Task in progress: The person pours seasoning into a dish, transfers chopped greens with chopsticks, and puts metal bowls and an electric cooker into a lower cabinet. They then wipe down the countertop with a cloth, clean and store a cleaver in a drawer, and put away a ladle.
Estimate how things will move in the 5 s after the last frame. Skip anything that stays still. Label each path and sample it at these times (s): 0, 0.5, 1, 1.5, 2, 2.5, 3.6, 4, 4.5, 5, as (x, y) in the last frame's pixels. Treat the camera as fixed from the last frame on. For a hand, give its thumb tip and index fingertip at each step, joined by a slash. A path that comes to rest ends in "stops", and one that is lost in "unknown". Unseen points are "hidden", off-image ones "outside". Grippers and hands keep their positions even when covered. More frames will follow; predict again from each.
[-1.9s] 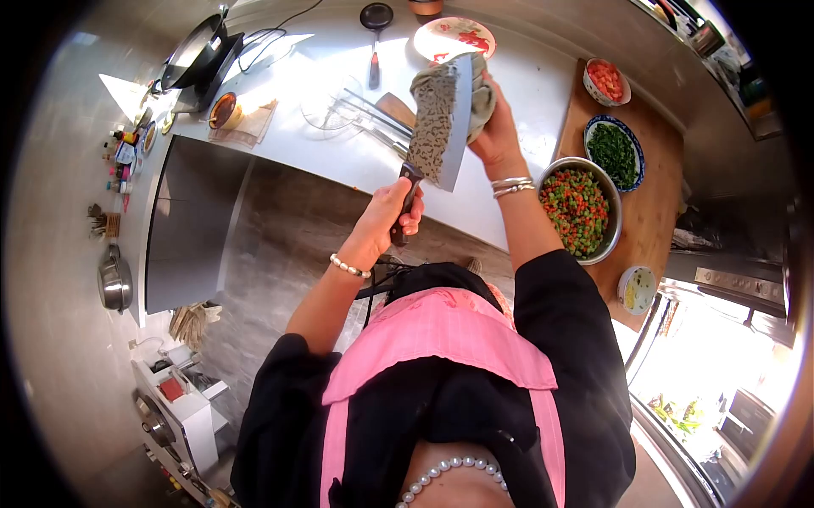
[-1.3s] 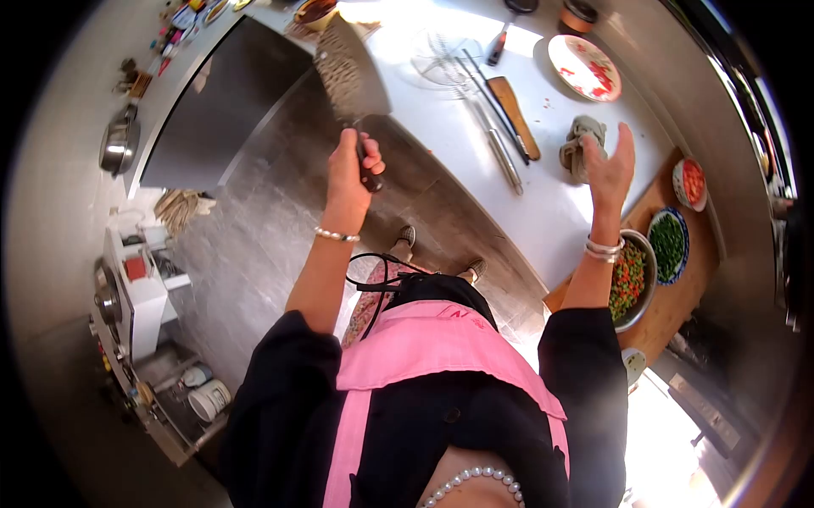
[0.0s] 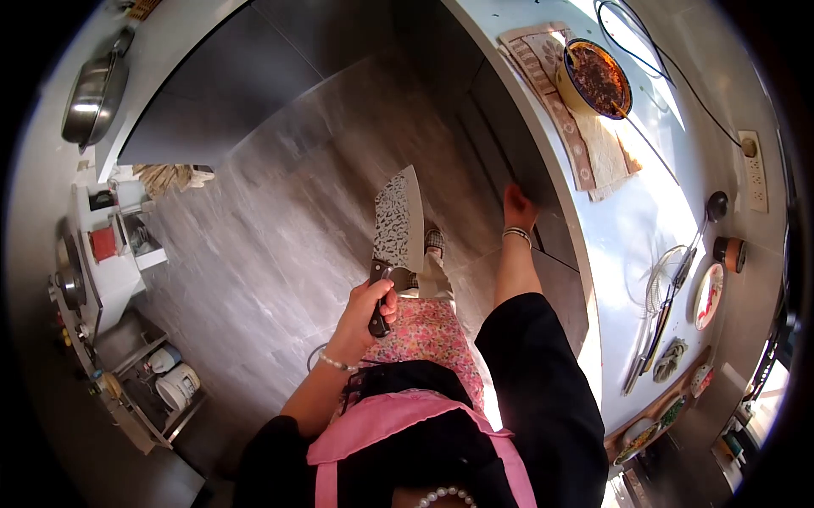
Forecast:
patterned steel cleaver: (396, 235) (364, 212) (367, 198) (442, 156) (493, 154) hidden hidden hidden hidden hidden
steel ladle with dark handle: (702, 232) (702, 232) (702, 232) (702, 232) (702, 232) (702, 232) (702, 232) (710, 228) (741, 250) (252, 43)
dark-fronted kitchen drawer: (524, 159) (524, 159) (538, 174) (466, 197) (467, 199) (490, 185) hidden hidden hidden hidden
left hand: (387, 284)/(387, 291) (346, 259)/(344, 264) (337, 251)/(337, 251) (407, 177)/(400, 184) (497, 143)/(491, 147) (493, 128)/(500, 133) (596, 347)/(600, 354) (653, 337)/(655, 346) (718, 317)/(719, 320) (311, 249)/(328, 167)
right hand: (521, 195)/(524, 186) (532, 184)/(541, 168) (529, 187)/(540, 178) (422, 242)/(434, 224) (399, 290)/(402, 281) (490, 261)/(485, 250) (682, 341)/(685, 340) (691, 271)/(689, 274) (700, 351)/(703, 344) (404, 360)/(379, 307)

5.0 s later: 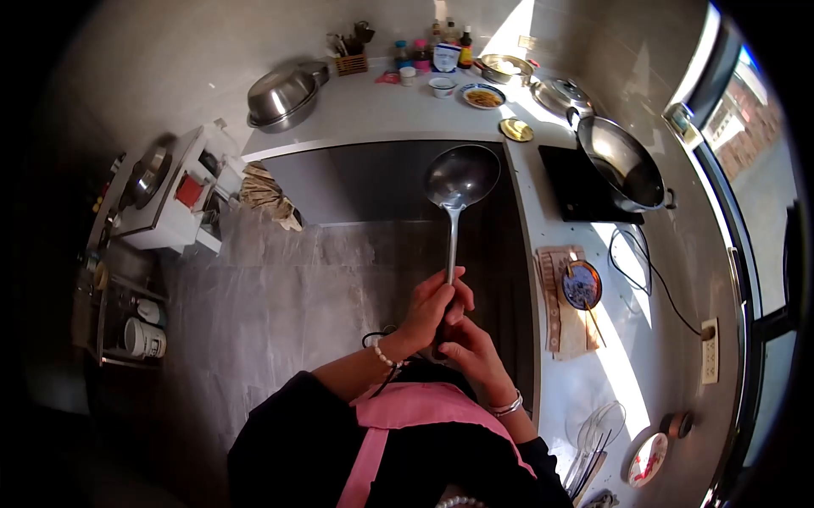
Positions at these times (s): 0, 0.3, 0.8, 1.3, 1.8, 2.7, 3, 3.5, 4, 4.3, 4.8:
steel ladle with dark handle: (454, 222) (352, 178) (342, 8) (343, 12) (343, 14) (366, 43) (384, 47) (348, 0) (337, 19) (340, 22) (327, 29)
left hand: (454, 290)/(468, 275) (334, 228)/(347, 220) (281, 149)/(288, 149) (285, 130)/(291, 131) (291, 121)/(296, 122) (326, 64)/(344, 69) (350, 72)/(367, 76) (316, 101)/(323, 100) stops
right hand: (450, 344)/(450, 324) (352, 150)/(357, 136) outside (348, 3)/outside (346, 4)/(343, 1) (404, 34)/(410, 38) (414, 43)/(417, 47) outside (345, 11)/(346, 9) (347, 17)/(348, 13) (334, 36)/(337, 37)

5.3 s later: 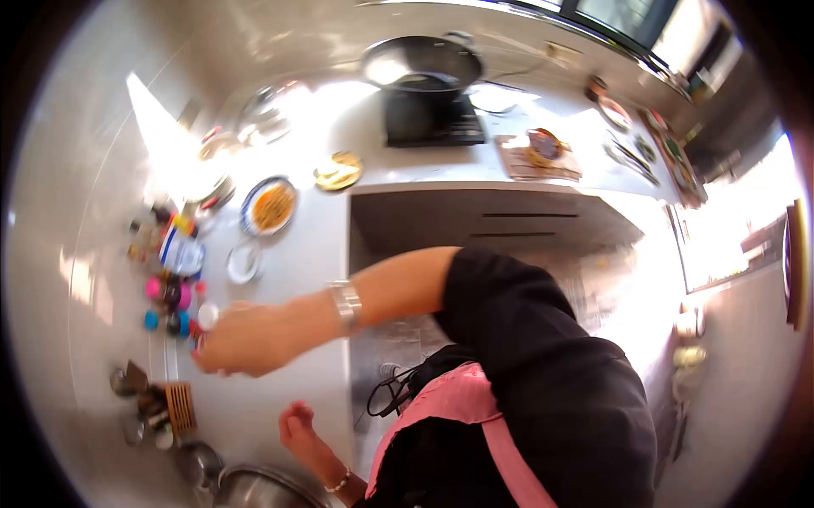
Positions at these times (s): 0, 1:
left hand: (289, 417)/(295, 406) (621, 169)/(629, 170)
right hand: (235, 373)/(228, 368) (646, 189)/(647, 176)

